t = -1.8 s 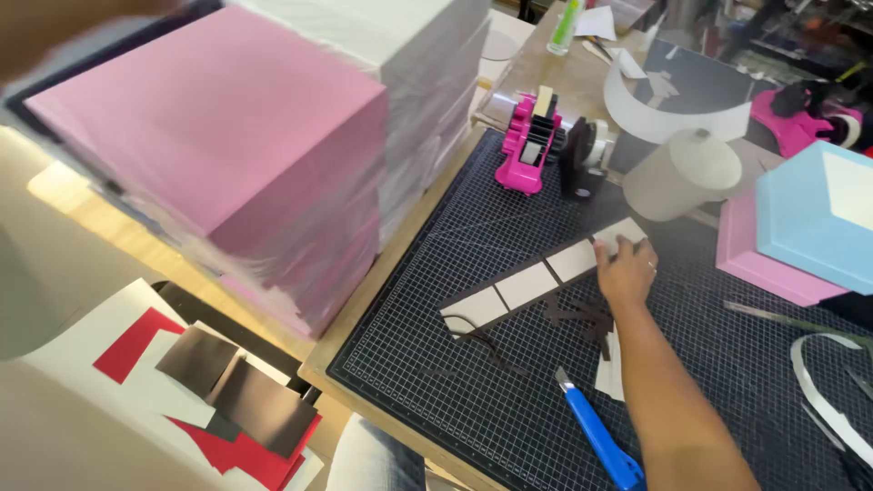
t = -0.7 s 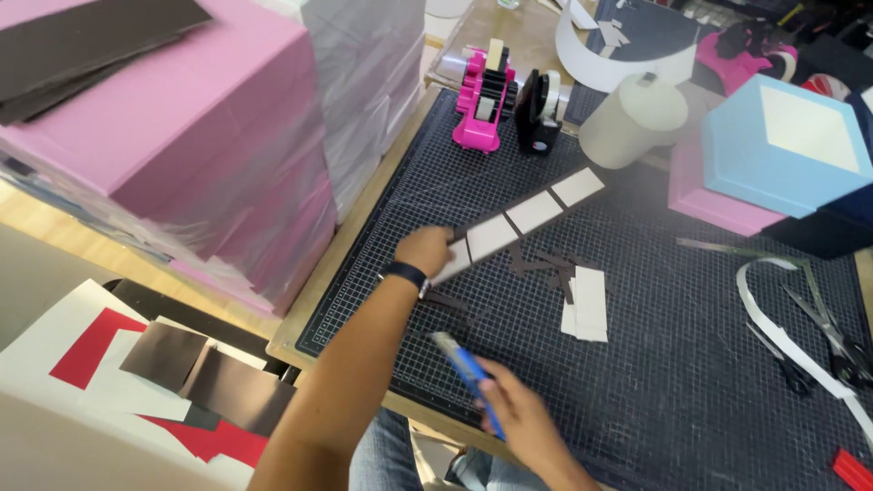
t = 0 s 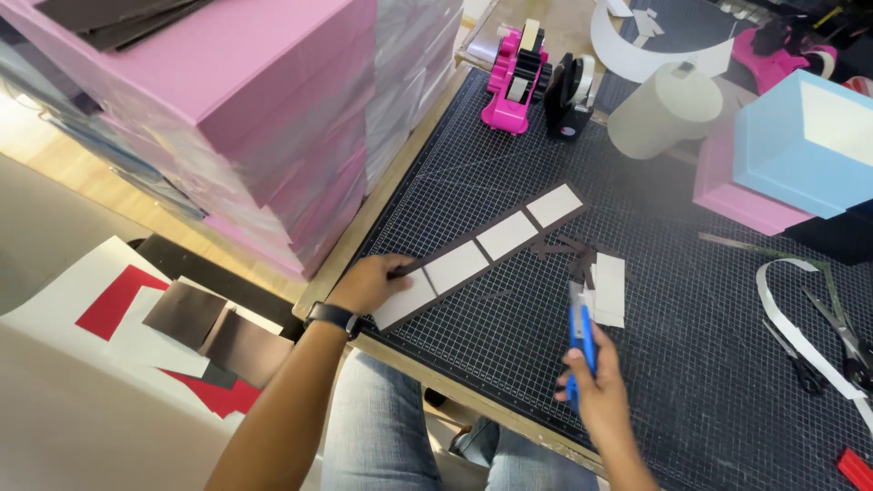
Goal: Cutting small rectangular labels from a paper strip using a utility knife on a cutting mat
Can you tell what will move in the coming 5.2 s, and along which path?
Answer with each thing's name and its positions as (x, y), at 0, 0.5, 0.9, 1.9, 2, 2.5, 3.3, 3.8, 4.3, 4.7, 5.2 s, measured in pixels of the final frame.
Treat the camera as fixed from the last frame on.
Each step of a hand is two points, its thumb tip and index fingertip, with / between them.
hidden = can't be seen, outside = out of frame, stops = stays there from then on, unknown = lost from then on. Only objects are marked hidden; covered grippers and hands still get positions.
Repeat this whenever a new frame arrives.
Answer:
blue utility knife: (581, 341) (455, 316) (453, 321) (449, 320) (449, 318) (460, 325) (457, 316) (455, 303) (440, 300) stops
brown paper strip with white labels: (477, 254) (464, 256) (458, 256) (447, 257) (445, 257) (441, 257) (460, 247) stops
white rectangular label with brown backing: hidden hidden hidden hidden hidden hidden (383, 300) (400, 305) stops
left hand: (412, 280)/(420, 265) (410, 304)/(406, 287) (410, 303)/(412, 271) (414, 304)/(419, 274) (414, 306)/(418, 275) (416, 306)/(420, 275) (399, 298)/(367, 258) (390, 280)/(378, 262) (410, 314)/(406, 288) (411, 316)/(405, 287) (414, 321)/(405, 285)
right hand: (570, 353)/(589, 322) (449, 340)/(446, 297) (448, 343)/(440, 302) (445, 350)/(440, 311) (444, 351)/(440, 312) (458, 358)/(449, 320) (450, 343)/(444, 298) (441, 326)/(441, 285) (429, 321)/(425, 281) stops

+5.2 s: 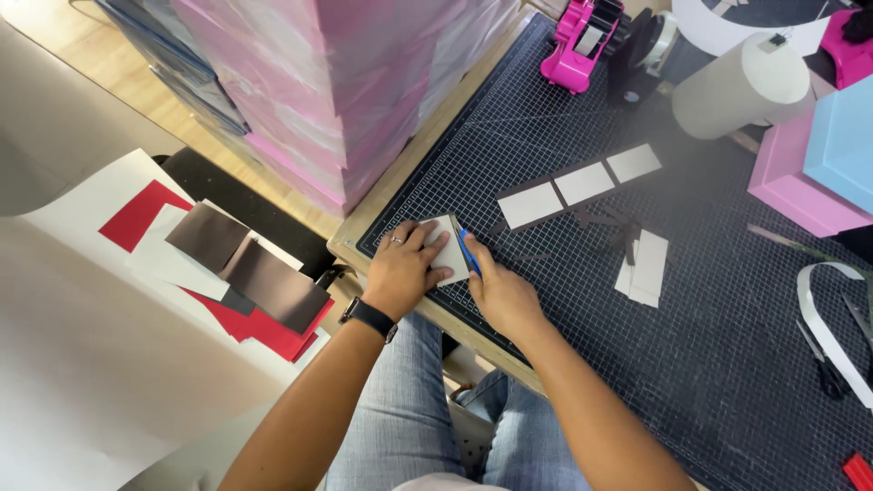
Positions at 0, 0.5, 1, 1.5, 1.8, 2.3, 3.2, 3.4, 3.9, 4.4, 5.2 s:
blue utility knife: (471, 256) (484, 290) (501, 316) (559, 295) (515, 299) (477, 278) (485, 310) (492, 319) (547, 299) (518, 283) (472, 250)
left hand: (450, 275)/(445, 237) (449, 273)/(442, 235) (450, 272)/(444, 234) (459, 266)/(445, 230) (433, 272)/(447, 259) (449, 270)/(448, 257) (452, 268)/(451, 255) (452, 266)/(452, 249) (428, 242)/(446, 233) (441, 266)/(437, 243) (449, 274)/(449, 248)
right hand: (473, 277)/(467, 240) (488, 317)/(480, 276) (505, 346)/(495, 303) (555, 311)/(556, 272) (514, 323)/(516, 279) (475, 301)/(476, 257) (487, 339)/(481, 298) (495, 345)/(488, 301) (538, 319)/(546, 281) (515, 306)/(523, 265) (474, 268)/(467, 228)

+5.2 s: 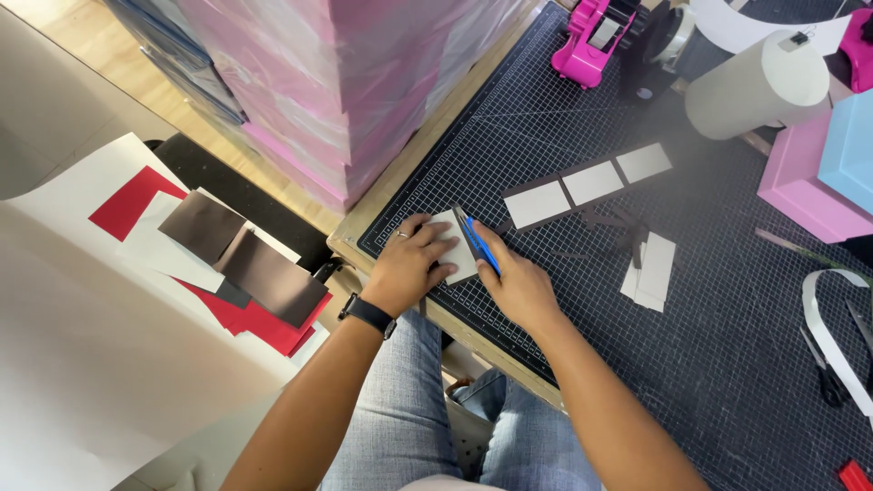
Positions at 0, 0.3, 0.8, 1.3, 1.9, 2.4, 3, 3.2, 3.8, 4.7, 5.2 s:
blue utility knife: (480, 245) (482, 245) (480, 247) (490, 268) (506, 294) (522, 315) (497, 254) (488, 245) (491, 258) (512, 275) (514, 323)
left hand: (454, 269)/(455, 242) (456, 267)/(453, 241) (455, 266)/(454, 239) (454, 266)/(453, 238) (456, 265)/(456, 237) (455, 265)/(448, 220) (455, 271)/(448, 223) (457, 270)/(448, 227) (456, 267)/(449, 224) (459, 269)/(452, 198) (453, 245)/(454, 208)
right hand: (481, 264)/(476, 223) (482, 265)/(476, 226) (485, 272)/(474, 236) (496, 295)/(485, 260) (512, 324)/(500, 287) (529, 336)/(515, 291) (499, 281)/(497, 238) (487, 266)/(484, 227) (496, 283)/(486, 249) (515, 303)/(512, 262) (518, 347)/(517, 297)

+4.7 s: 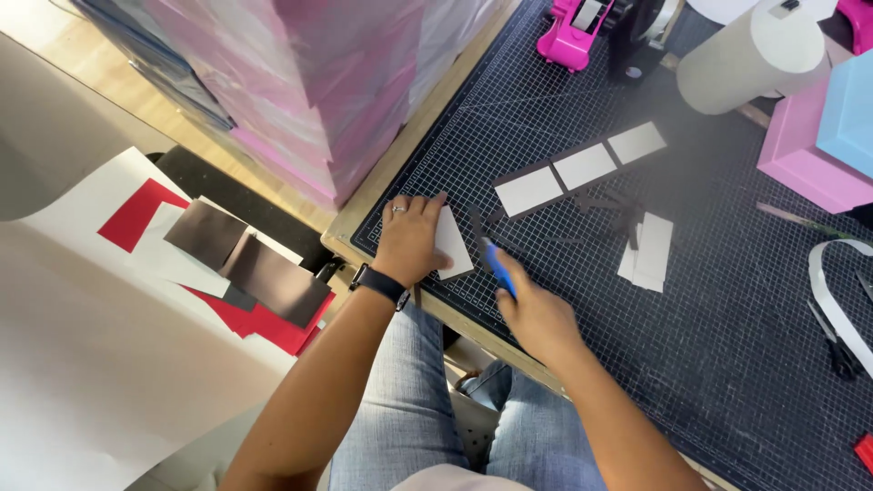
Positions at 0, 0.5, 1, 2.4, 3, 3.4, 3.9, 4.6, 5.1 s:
blue utility knife: (501, 271) (505, 320) (541, 299) (581, 299) (504, 327) (452, 299) (498, 303) (514, 287) (501, 266)
brown paper strip with white labels: (582, 168) (582, 168) (582, 168) (582, 168) (584, 157) (535, 135) (490, 145) (467, 183) (467, 195)
left hand: (450, 268)/(440, 198) (443, 245)/(443, 208) (435, 218)/(432, 207) (637, 14)/outside (527, 205)/(520, 170) (492, 148)/(490, 127) (448, 162)/(441, 137) (412, 215)/(406, 188) (417, 231)/(418, 196)
right hand: (505, 299)/(500, 259) (510, 343)/(508, 293) (511, 315)/(527, 293) (546, 306)/(558, 304) (495, 346)/(499, 308) (453, 319)/(447, 272) (503, 311)/(498, 273) (517, 292)/(515, 254) (499, 280)/(498, 237)

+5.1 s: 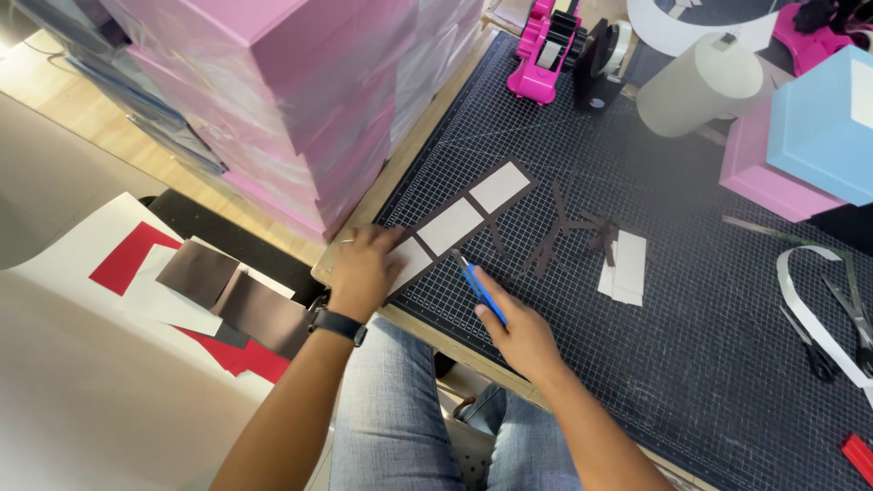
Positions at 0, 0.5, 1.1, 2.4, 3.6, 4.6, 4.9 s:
blue utility knife: (483, 293) (459, 278) (470, 288) (445, 273) (443, 270) (481, 326) (489, 337)
brown paper strip with white labels: (449, 228) (450, 225) (451, 226) (490, 192) stops
left hand: (403, 264)/(403, 231) (423, 272)/(420, 237) (426, 271)/(421, 235) (421, 278)/(411, 253) (423, 284)/(411, 250) stops
right hand: (482, 307)/(478, 266) (464, 296)/(451, 260) (483, 311)/(465, 278) (446, 287)/(438, 247) (449, 291)/(436, 257) (489, 351)/(473, 314) (494, 360)/(479, 320)

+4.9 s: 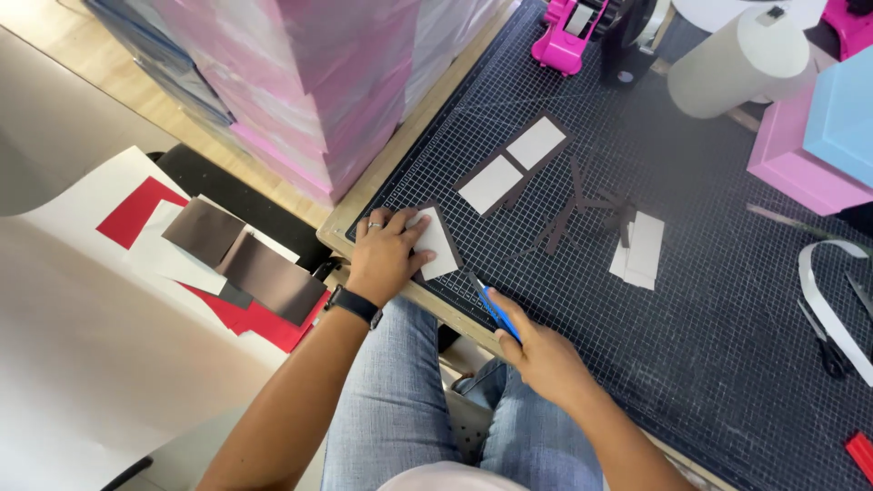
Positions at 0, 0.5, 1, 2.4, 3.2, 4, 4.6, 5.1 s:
blue utility knife: (499, 312) (507, 301) (482, 259) (497, 295) (471, 247) (458, 233) (475, 271) (484, 294)
left hand: (429, 255)/(427, 221) (439, 260)/(439, 235) (450, 259)/(447, 240) (453, 255)/(448, 238) (442, 252)/(433, 222) stops
right hand: (503, 336)/(491, 294) (504, 321)/(503, 273) (483, 279)/(478, 238) (502, 324)/(490, 286) (468, 265)/(467, 223) (459, 251)/(451, 216) (483, 291)/(470, 258) (488, 318)/(477, 277)

